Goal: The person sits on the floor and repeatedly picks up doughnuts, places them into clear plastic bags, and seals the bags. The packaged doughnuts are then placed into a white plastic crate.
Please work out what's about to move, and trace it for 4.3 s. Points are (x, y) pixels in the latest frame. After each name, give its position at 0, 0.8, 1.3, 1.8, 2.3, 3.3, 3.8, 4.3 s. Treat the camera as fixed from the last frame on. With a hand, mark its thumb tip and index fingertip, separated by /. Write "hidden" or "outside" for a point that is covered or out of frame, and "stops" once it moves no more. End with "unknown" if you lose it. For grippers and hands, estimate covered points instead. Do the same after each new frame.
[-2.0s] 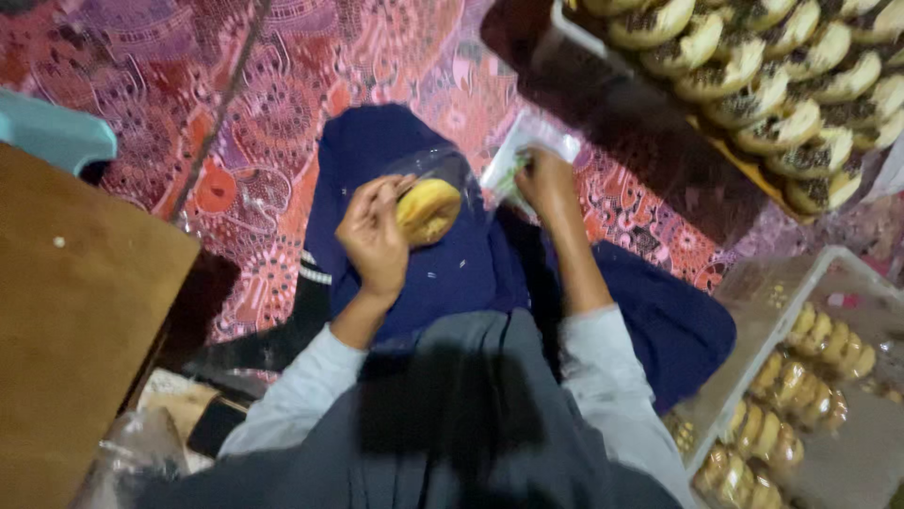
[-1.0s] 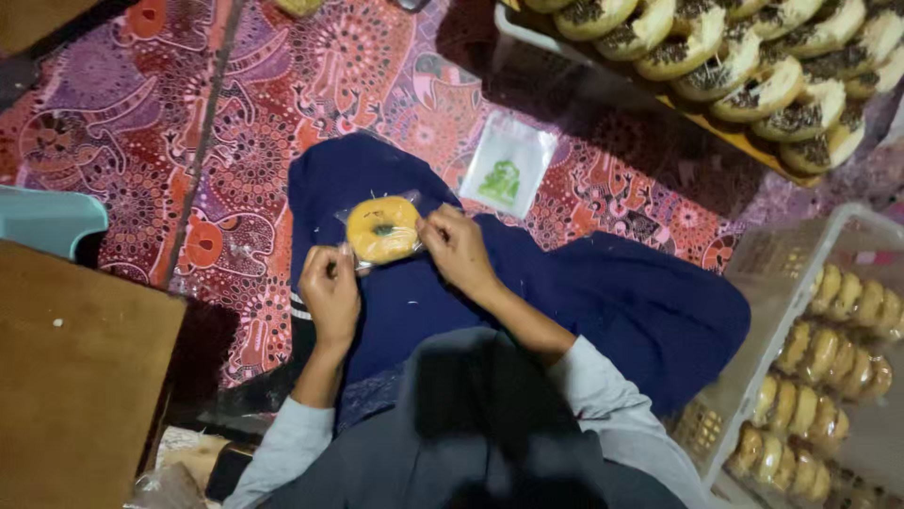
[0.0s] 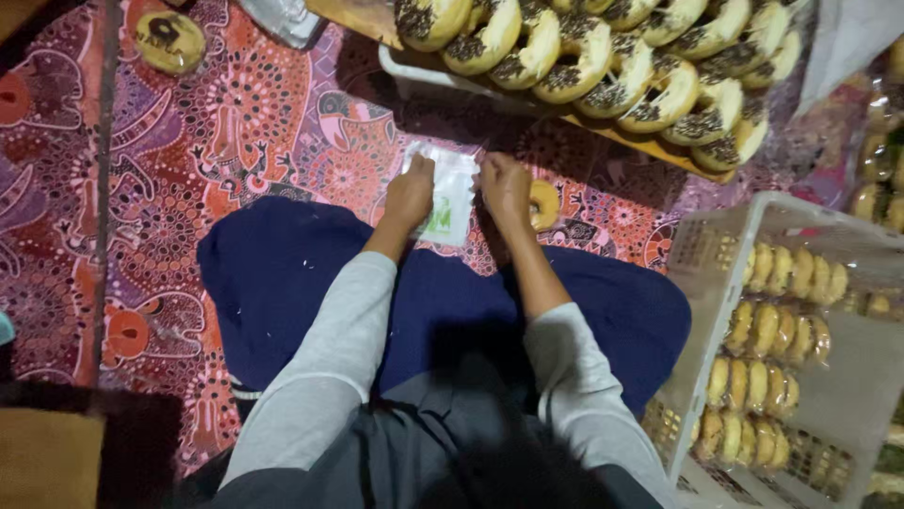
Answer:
chocolate sprinkle doughnut: (431, 17) (431, 17) (431, 17) (389, 149) (340, 154) (294, 380) (287, 389) (313, 358)
clear bag with green logo: (444, 195) (420, 184) (292, 145) (254, 133) (311, 162) (282, 375) (274, 393) (307, 357)
left hand: (426, 185)/(431, 175) (420, 211)/(420, 195) (276, 130)/(259, 114) (214, 128)/(231, 107) (381, 217)/(370, 170) (275, 324)/(284, 313) (267, 347)/(272, 332) (254, 312)/(284, 301)
right hand: (483, 162)/(485, 152) (426, 218)/(425, 177) (438, 97)/(448, 82) (382, 181)/(400, 111) (352, 202)/(375, 130) (305, 349)/(306, 336) (399, 248)/(396, 228) (347, 296)/(330, 287)

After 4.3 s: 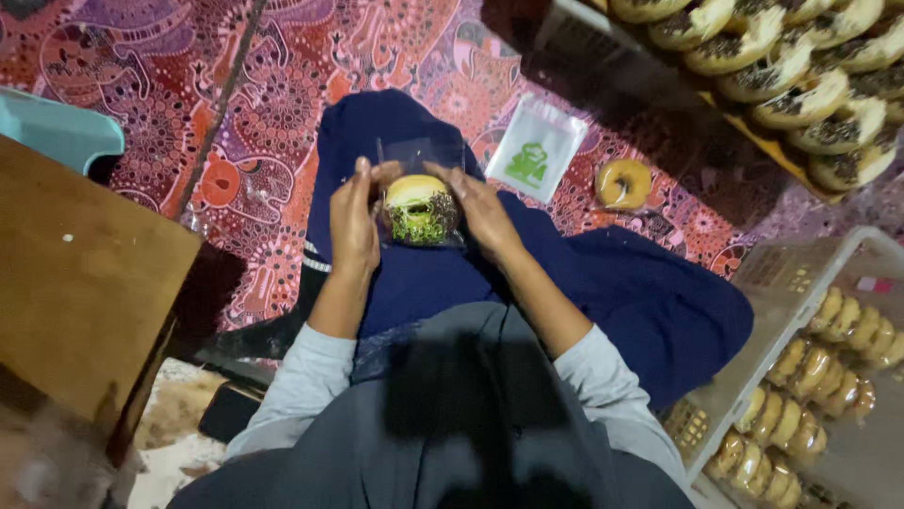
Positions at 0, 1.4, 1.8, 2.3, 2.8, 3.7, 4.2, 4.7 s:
chocolate sprinkle doughnut: (420, 211) (646, 182) stops
clear bag with green logo: (421, 202) (646, 182) stops
chocolate sprinkle doughnut: outside outside outside outside outside (564, 47) (513, 102) (412, 209)
clear bag with green logo: hidden (543, 158) (551, 139) (577, 90) (518, 22) (559, 37) (516, 101) (422, 193)
left hand: (366, 164)/(392, 166) (536, 153)/(545, 146) (530, 99)/(543, 74) (530, 97)/(521, 40) (485, 2)/outside (578, 120)/(545, 71) (525, 205)/(508, 133) (383, 178)/(399, 175)
right hand: (448, 180)/(430, 172) (601, 133)/(635, 115) (575, 120)/(573, 108) (555, 125)/(589, 70) (610, 45)/outside (551, 93)/(607, 46) (506, 143)/(546, 92) (434, 199)/(426, 192)

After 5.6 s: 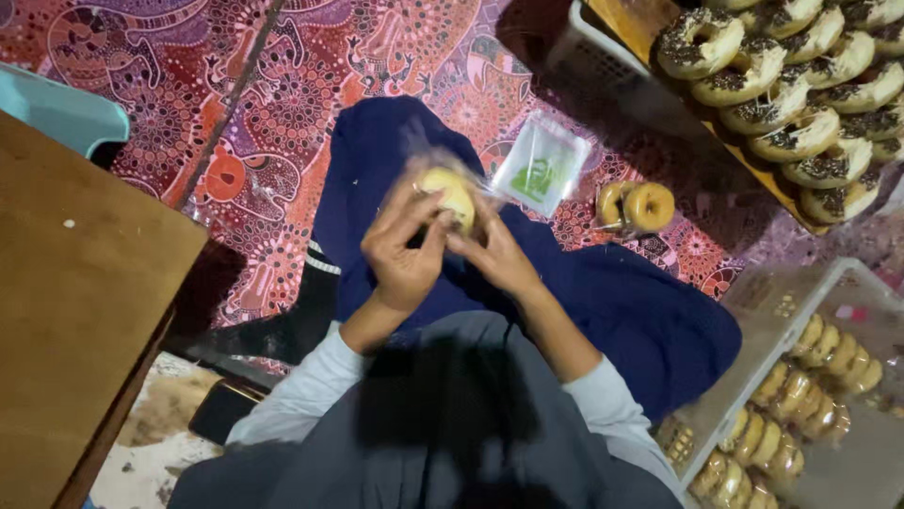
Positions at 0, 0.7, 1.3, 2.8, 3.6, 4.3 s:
chocolate sprinkle doughnut: (444, 199) (432, 247) (437, 249) (583, 219) (580, 244) (580, 244)
clear bag with green logo: (441, 187) (434, 237) (451, 236) (585, 218) (582, 244) (582, 244)
clear bag with green logo: hidden hidden hidden (572, 178) (585, 164) (620, 132)
left hand: (427, 209)/(419, 189) (404, 208)/(414, 206) (418, 216)/(422, 219) (564, 156)/(565, 134) (590, 149)/(575, 130) (575, 124)/(576, 120)
right hand: (459, 242)/(461, 200) (471, 210)/(463, 215) (480, 158)/(479, 151) (603, 207)/(603, 199) (615, 151)/(610, 149) (651, 168)/(672, 139)

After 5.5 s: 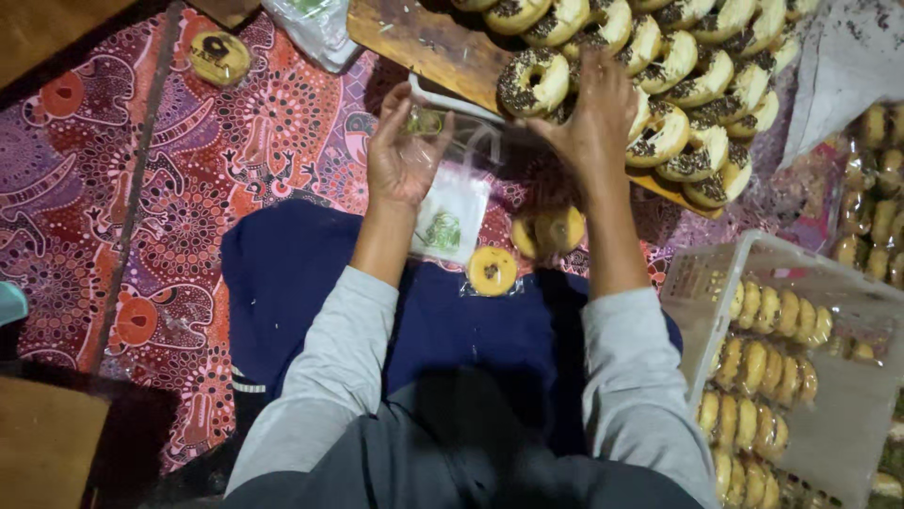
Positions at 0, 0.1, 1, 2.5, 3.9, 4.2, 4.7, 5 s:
chocolate sprinkle doughnut: (534, 82) (535, 84) (470, 209) (472, 262) (424, 219) (382, 275) (316, 348) (317, 343)
clear bag with green logo: (435, 130) (432, 133) (382, 133) (434, 179) (418, 213) (375, 278) (315, 325) (315, 326)
left hand: (402, 108)/(402, 96) (389, 105)/(403, 97) (362, 127)/(378, 109) (395, 175)/(406, 174) (453, 309)/(445, 264) (379, 302)/(382, 294) (281, 310)/(291, 297) (284, 306)/(294, 292)
right hand: (528, 126)/(581, 64) (530, 125)/(583, 55) (468, 242)/(501, 185) (472, 291)/(497, 241) (435, 252)/(462, 186) (412, 279)/(407, 246) (328, 318)/(320, 310) (323, 300)/(321, 294)

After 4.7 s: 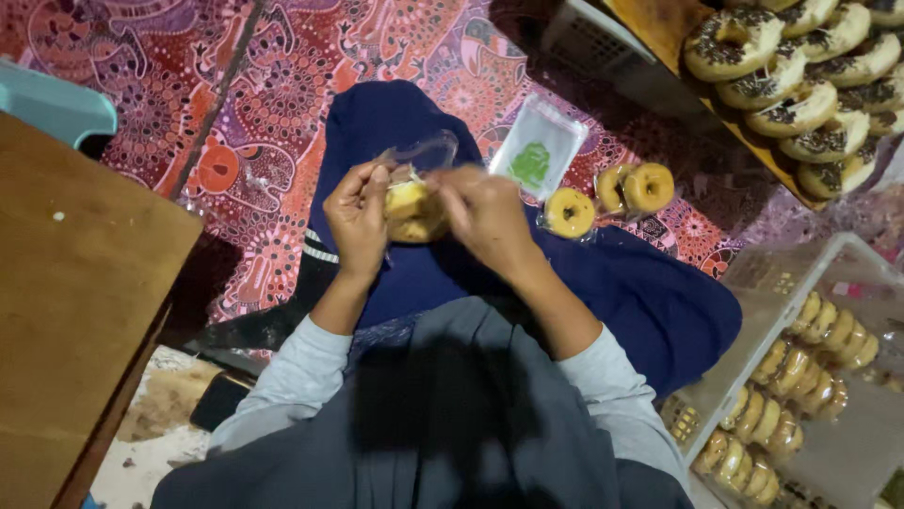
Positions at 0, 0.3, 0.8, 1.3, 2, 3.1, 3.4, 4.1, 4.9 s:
chocolate sprinkle doughnut: (412, 211) (406, 208) (406, 212) (410, 189) (407, 239) (439, 179) (546, 178) (603, 205) (603, 205)
clear bag with green logo: (418, 188) (411, 191) (408, 198) (416, 174) (410, 229) (436, 181) (544, 179) (596, 209) (596, 209)
clear bag with green logo: hidden hidden hidden hidden hidden hidden hidden (542, 147) (599, 119)
left hand: (384, 167)/(394, 159) (385, 166)/(395, 158) (390, 166)/(397, 158) (375, 158)/(388, 149) (372, 170)/(395, 178) (384, 188)/(385, 196) (510, 175)/(501, 172) (549, 142)/(554, 139) (592, 112)/(614, 72)
right hand: (438, 182)/(430, 172) (436, 164)/(435, 157) (417, 179)/(409, 160) (523, 128)/(524, 104) (472, 177)/(429, 176) (467, 184)/(475, 203) (557, 162)/(557, 161) (600, 120)/(623, 110) (624, 135)/(632, 114)

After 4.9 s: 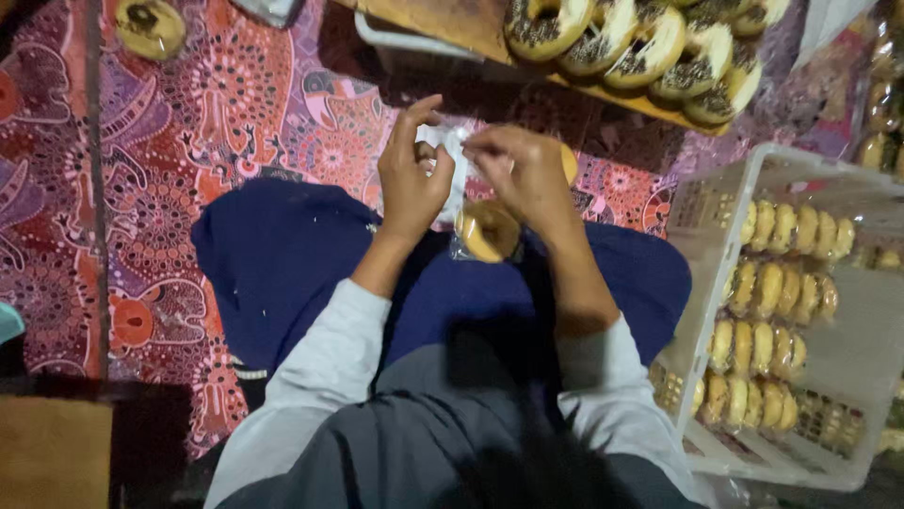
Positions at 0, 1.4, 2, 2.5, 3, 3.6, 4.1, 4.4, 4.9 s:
chocolate sprinkle doughnut: (547, 24) (547, 24) (537, 17) (460, 101) (456, 99) (367, 185) (288, 302) (289, 309) (310, 283)
clear bag with green logo: (444, 153) (493, 108) (420, 78) (451, 102) (444, 89) (365, 181) (282, 273) (286, 298) (312, 266)
left hand: (435, 146)/(434, 102) (479, 191)/(486, 114) (366, 47)/(399, 40) (374, 66)/(408, 21) (489, 198)/(400, 146) (419, 258)/(380, 207) (248, 264)/(266, 252) (265, 270)/(260, 250) (268, 269)/(274, 258)
right hand: (475, 158)/(472, 136) (467, 162)/(481, 104) (531, 62)/outside (449, 155)/(502, 86) (454, 142)/(500, 87) (398, 213)/(401, 152) (291, 297)/(283, 289) (256, 284)/(224, 267) (358, 175)/(341, 141)

